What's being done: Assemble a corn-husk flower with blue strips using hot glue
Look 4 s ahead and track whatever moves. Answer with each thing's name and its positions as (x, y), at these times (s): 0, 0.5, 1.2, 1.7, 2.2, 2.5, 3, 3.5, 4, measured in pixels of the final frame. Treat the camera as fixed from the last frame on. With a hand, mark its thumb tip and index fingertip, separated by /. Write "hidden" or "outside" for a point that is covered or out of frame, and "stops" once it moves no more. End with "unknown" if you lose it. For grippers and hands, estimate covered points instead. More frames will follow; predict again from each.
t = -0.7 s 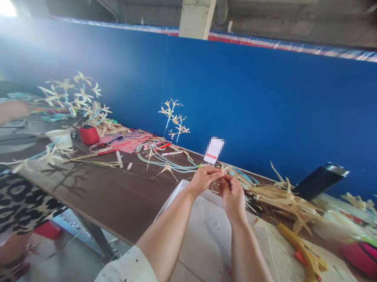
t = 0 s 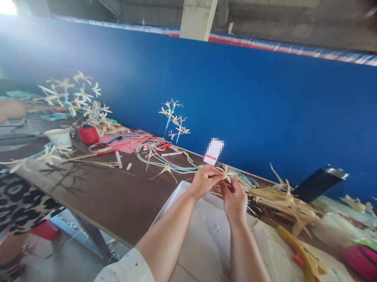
right hand: (222, 178)/(222, 180) (223, 182)/(223, 181) (240, 178)/(237, 175) (235, 178)/(235, 179) (232, 178)/(234, 180) (231, 179)/(235, 179) (231, 179)/(235, 177) (231, 178)/(234, 176) (233, 180)/(236, 180)

